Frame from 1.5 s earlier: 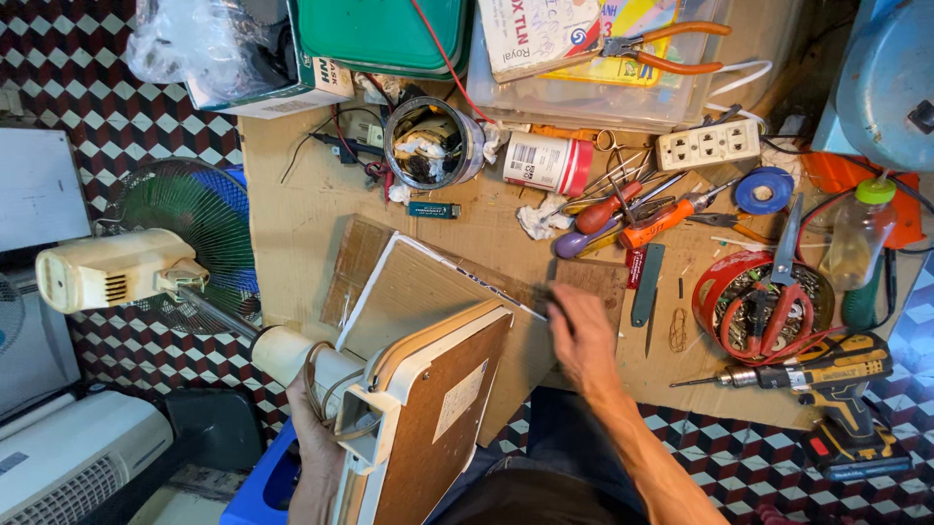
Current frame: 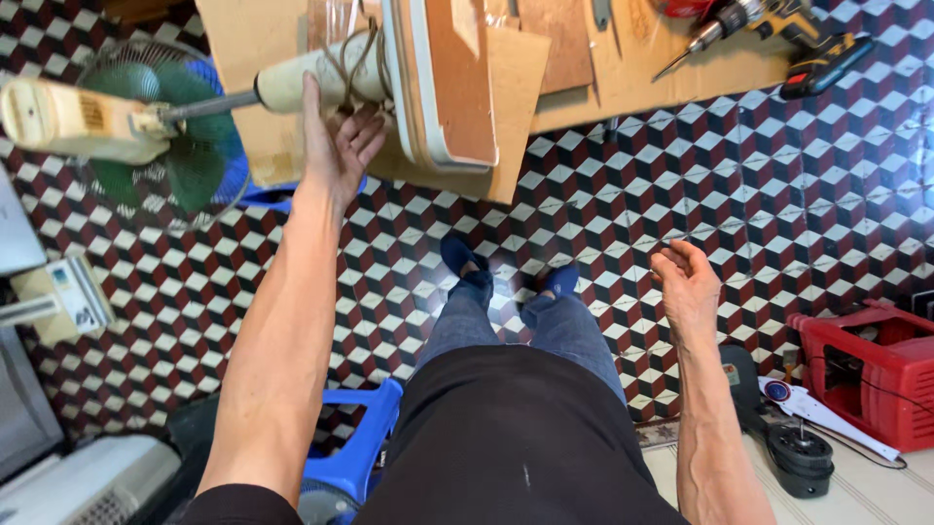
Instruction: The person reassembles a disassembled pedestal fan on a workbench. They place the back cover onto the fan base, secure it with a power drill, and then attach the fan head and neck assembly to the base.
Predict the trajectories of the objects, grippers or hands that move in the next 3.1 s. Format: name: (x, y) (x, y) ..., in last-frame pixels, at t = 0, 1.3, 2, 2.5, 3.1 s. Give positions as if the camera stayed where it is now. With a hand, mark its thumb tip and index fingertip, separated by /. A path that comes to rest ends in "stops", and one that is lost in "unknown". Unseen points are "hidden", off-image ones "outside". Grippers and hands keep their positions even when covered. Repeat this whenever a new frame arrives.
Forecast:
cream pedestal fan body with brown-bottomed base: (350, 80) (448, 139) (448, 139) hidden hidden
left hand: (306, 82)/(356, 102) (414, 341)/(425, 333) (454, 391)/(464, 375) (552, 313)/(548, 306) (573, 221)/(564, 208)
right hand: (657, 258)/(671, 241) (662, 276)/(658, 259) (578, 282)/(575, 269) (586, 227)/(586, 221) (631, 131)/(647, 115)

